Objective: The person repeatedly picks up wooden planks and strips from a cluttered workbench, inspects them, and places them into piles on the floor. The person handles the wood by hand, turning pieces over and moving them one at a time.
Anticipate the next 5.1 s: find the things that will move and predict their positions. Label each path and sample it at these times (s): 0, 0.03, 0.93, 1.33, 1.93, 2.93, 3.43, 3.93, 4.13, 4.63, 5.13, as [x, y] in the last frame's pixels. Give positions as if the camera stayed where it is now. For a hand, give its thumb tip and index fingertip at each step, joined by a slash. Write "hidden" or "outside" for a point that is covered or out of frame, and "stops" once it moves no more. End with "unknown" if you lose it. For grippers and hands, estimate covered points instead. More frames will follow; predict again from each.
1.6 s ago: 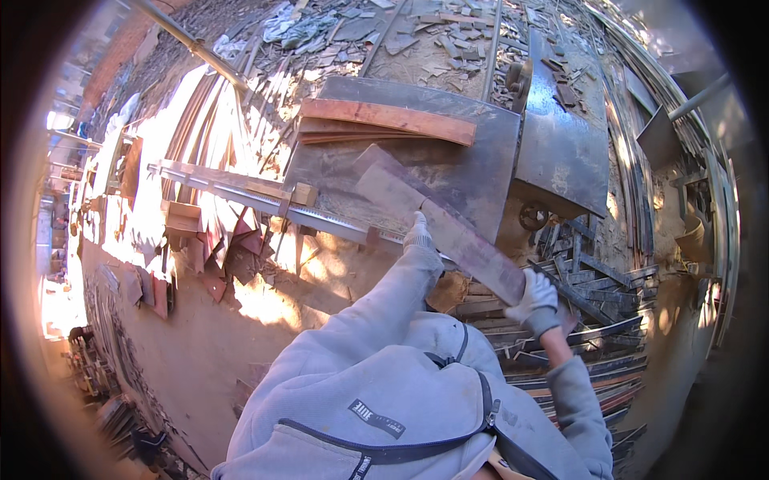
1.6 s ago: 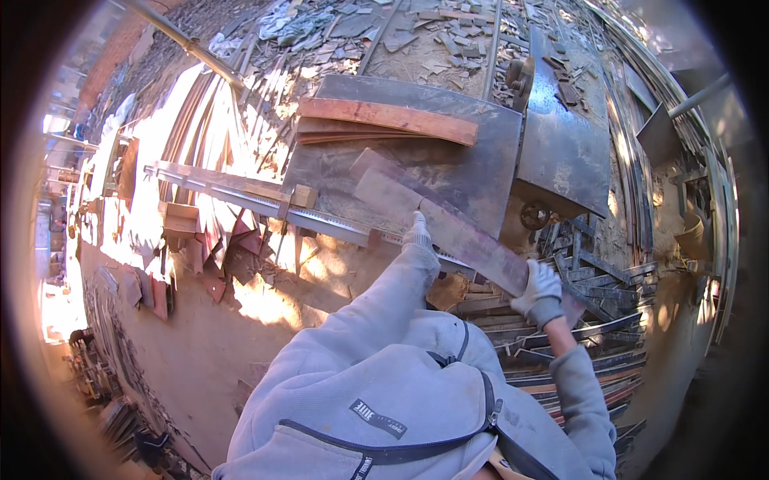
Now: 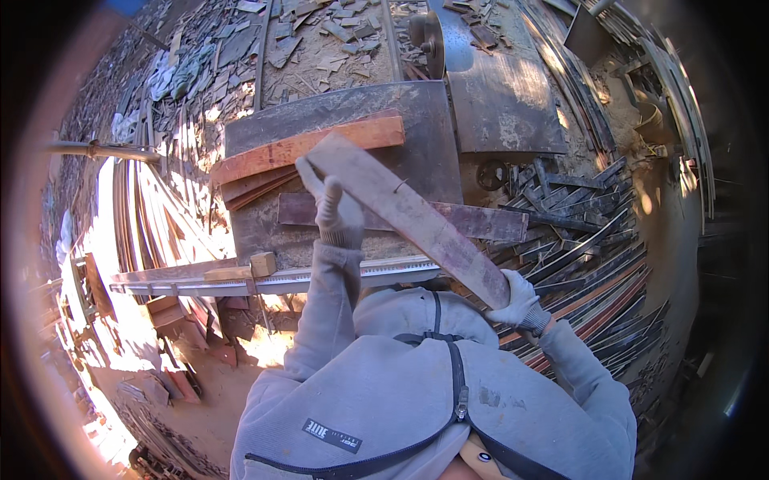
red-faced plywood plank: [411, 214] [416, 214] [436, 224] [438, 232] [435, 224] [427, 190] [544, 183] [543, 177] [546, 166] [547, 173] [559, 181]
left hand: [327, 177]/[314, 150] [323, 171]/[330, 144] [423, 166]/[436, 107] [427, 155]/[431, 114] [429, 176]/[434, 108] [395, 101]/[391, 107] [419, 178]/[405, 172] [383, 239]/[370, 229] [396, 238]/[383, 229] [406, 240]/[395, 231] [407, 238]/[397, 229]
right hand: [490, 309]/[503, 267] [488, 313]/[502, 271] [451, 196]/[461, 213] [442, 202]/[465, 212] [454, 198]/[464, 213] [462, 272]/[495, 237] [559, 210]/[550, 220] [559, 195]/[555, 209] [565, 191]/[562, 204] [560, 191]/[552, 209] [573, 204]/[563, 217]

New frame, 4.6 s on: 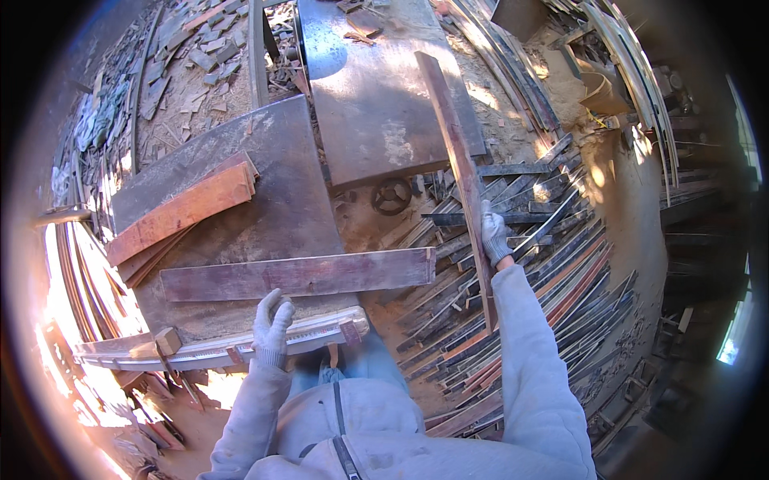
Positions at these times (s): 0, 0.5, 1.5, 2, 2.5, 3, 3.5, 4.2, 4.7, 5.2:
red-faced plywood plank: [466, 180] [482, 188] [452, 234] [494, 214] [479, 184] [474, 201] [418, 242] [416, 279] [449, 327] [476, 404]
left hand: [285, 305]/[278, 291] [283, 306]/[276, 291] [409, 172]/[412, 158] [390, 197]/[373, 170] [349, 266]/[337, 243] [398, 256]/[358, 209] [447, 267]/[391, 175] [454, 307]/[389, 200] [460, 270]/[397, 258] [495, 368]/[449, 361]
right hand: [484, 201]/[478, 222] [502, 217]/[492, 231] [472, 283]/[467, 314] [517, 253]/[495, 274] [499, 203]/[489, 224] [491, 225]/[475, 253] [445, 248]/[452, 234] [421, 264]/[436, 255] [452, 386]/[456, 350] [505, 428]/[457, 449]

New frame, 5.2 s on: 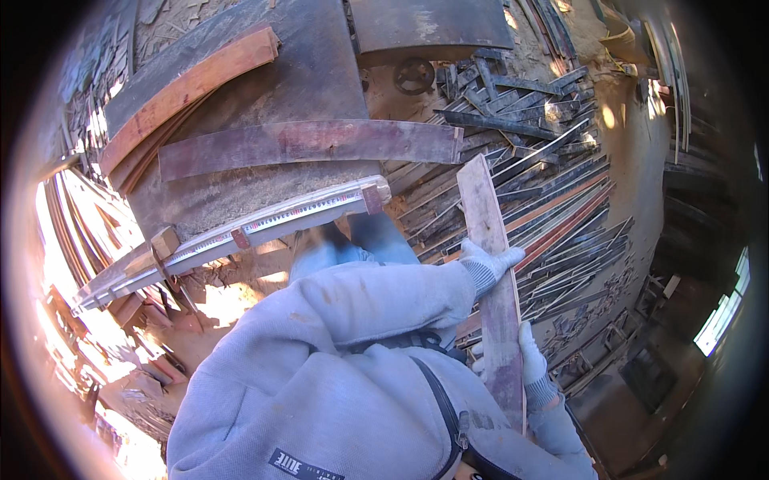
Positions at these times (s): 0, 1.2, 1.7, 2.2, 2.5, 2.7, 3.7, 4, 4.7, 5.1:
red-faced plywood plank: [497, 290] [467, 245] [468, 239] [445, 250] [449, 233] [495, 172] [416, 81] [371, 105] [351, 154] [297, 147]
left hand: [518, 252]/[466, 246] [451, 170]/[431, 204] [428, 151]/[434, 166] [420, 157]/[423, 170] [458, 187]/[439, 185] [497, 197]/[467, 155] [406, 68]/[402, 45] [358, 101]/[356, 98] [107, 229]/[94, 250] [173, 198]/[158, 195]
right hand: [529, 316]/[477, 341] [448, 185]/[434, 220] [402, 148]/[406, 197] [393, 157]/[399, 196] [433, 199]/[428, 206] [470, 211]/[503, 178] [423, 183]/[449, 138] [426, 210]/[432, 162] [400, 188]/[376, 147] [323, 148]/[285, 117]

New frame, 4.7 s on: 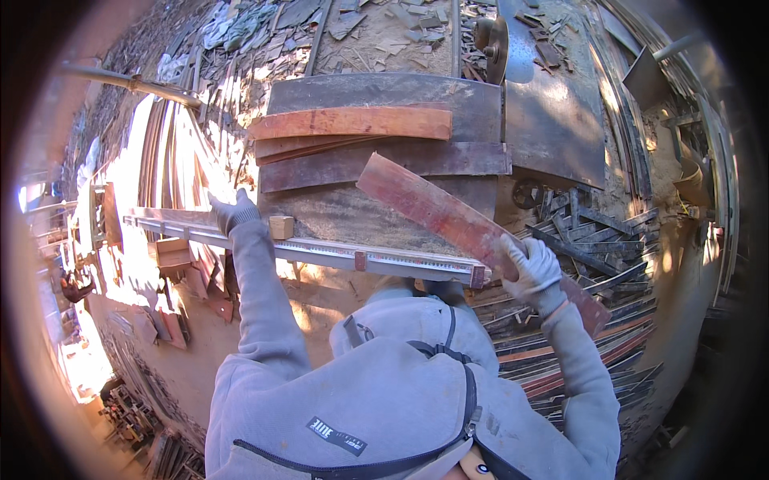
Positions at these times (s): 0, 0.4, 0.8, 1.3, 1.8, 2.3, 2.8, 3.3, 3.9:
red-faced plywood plank: [481, 238] [436, 215] [378, 169] [410, 212] [421, 227] [416, 227] [433, 235] [440, 230] [434, 223]
dark purple plywood plank: [382, 156] [382, 156] [380, 175] [409, 219] [420, 233] [415, 230] [449, 216] [464, 212] [455, 212]
sliding saw table with ruler fence: [379, 166] [379, 166] [379, 166] [379, 166] [379, 166] [379, 166] [379, 166] [379, 166] [405, 148]
left hand: [241, 181]/[214, 188] [306, 198]/[290, 187] [317, 189]/[292, 156] [399, 225]/[411, 193] [411, 240]/[417, 206] [409, 244]/[409, 209] [385, 239]/[393, 207] [410, 235]/[409, 207] [416, 224]/[417, 200]
right hand: [503, 275]/[503, 239] [458, 224]/[444, 189] [455, 190]/[456, 136] [531, 243]/[532, 201] [539, 255]/[541, 215] [530, 246]/[530, 222] [526, 248]/[541, 240] [518, 251]/[535, 240] [529, 254]/[543, 218]

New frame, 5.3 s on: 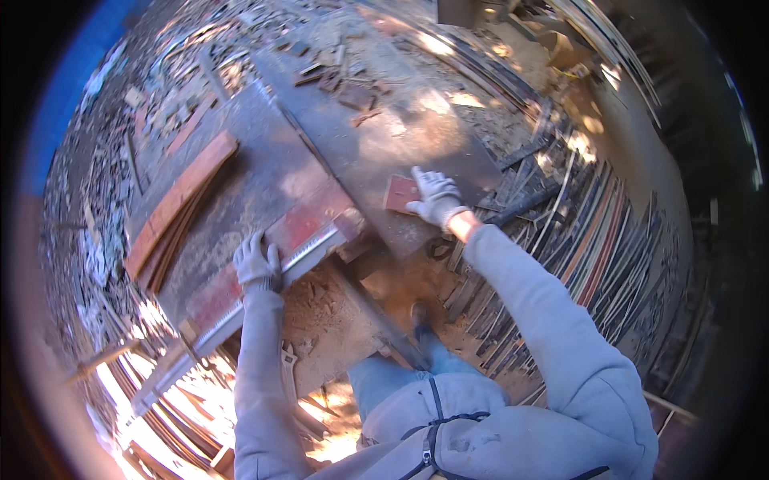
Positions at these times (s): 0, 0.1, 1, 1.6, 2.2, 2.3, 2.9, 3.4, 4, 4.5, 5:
red-faced plywood plank: [267, 258] [264, 252] [284, 306] [269, 256] [282, 245] [298, 194] [450, 146] [454, 157] [448, 166] [450, 163] [424, 152]
sliding saw table with ruler fence: [246, 204] [245, 197] [252, 252] [240, 243] stops
left hand: [272, 249]/[259, 233] [272, 250]/[259, 233] [301, 308]/[276, 284] [279, 285]/[239, 243] [285, 276]/[277, 220] [286, 230]/[273, 180] [385, 175]/[350, 162] [333, 231]/[311, 225] [330, 232]/[316, 225] [328, 240]/[312, 231] [332, 239]/[319, 229]
right hand: [409, 213]/[423, 172] [397, 206]/[413, 176] [364, 263]/[376, 250] [360, 196]/[372, 205] [374, 171]/[370, 164] [378, 161]/[381, 138] [451, 195]/[459, 158] [461, 197]/[470, 160] [454, 210]/[457, 177] [463, 221]/[475, 179] [435, 195]/[445, 149]

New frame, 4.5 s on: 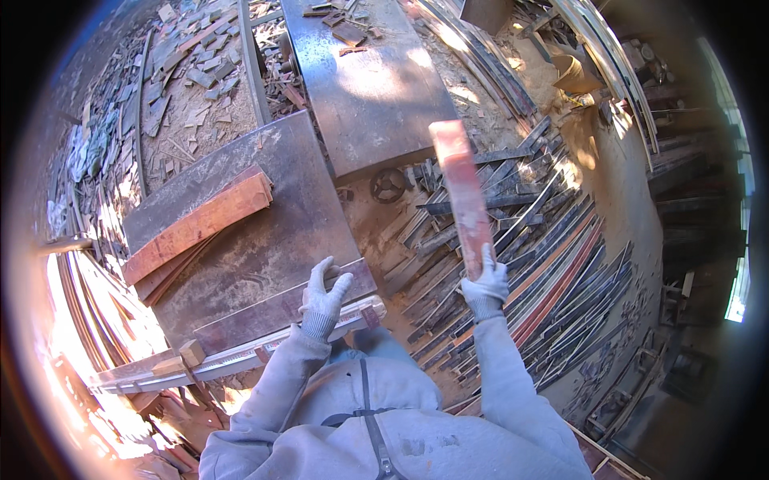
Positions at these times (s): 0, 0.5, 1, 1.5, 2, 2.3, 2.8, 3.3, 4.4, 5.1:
red-faced plywood plank: [473, 222] [458, 211] [422, 247] [437, 292] [437, 304] [413, 286] [444, 250] [392, 263] [462, 279] [486, 235]
left hand: [349, 278]/[330, 260] [355, 281]/[340, 262] [426, 191]/[356, 142] [466, 279]/[436, 198] [455, 304]/[452, 232] [397, 261]/[403, 225] [368, 229]/[339, 224] [362, 226]/[328, 246] [384, 247]/[383, 247] [381, 232]/[384, 228]
right hand: [468, 280]/[491, 245] [455, 257]/[477, 214] [442, 353]/[454, 301] [485, 219]/[490, 217] [500, 246]/[490, 247] [415, 315]/[418, 287] [433, 251]/[429, 240] [400, 277]/[403, 267] [467, 300]/[465, 266] [549, 256]/[504, 237]

